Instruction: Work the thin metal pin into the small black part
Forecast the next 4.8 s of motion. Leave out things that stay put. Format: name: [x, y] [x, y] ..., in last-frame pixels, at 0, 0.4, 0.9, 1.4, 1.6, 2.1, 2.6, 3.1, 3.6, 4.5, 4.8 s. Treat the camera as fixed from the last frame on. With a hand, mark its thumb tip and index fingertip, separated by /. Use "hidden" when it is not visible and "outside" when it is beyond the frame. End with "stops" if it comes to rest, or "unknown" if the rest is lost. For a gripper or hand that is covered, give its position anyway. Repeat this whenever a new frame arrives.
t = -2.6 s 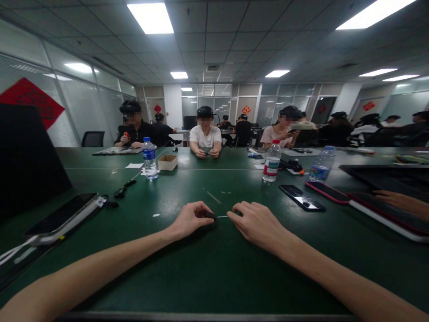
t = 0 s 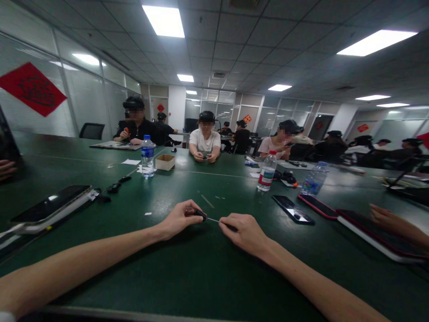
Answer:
left hand: [226, 216]/[223, 210] [227, 218]/[226, 211] [225, 218]/[226, 213] [224, 216]/[226, 214] [224, 216]/[226, 214] [223, 215]/[225, 213] [224, 216]/[227, 214] [226, 219]/[229, 216] [227, 218]/[229, 216] stops

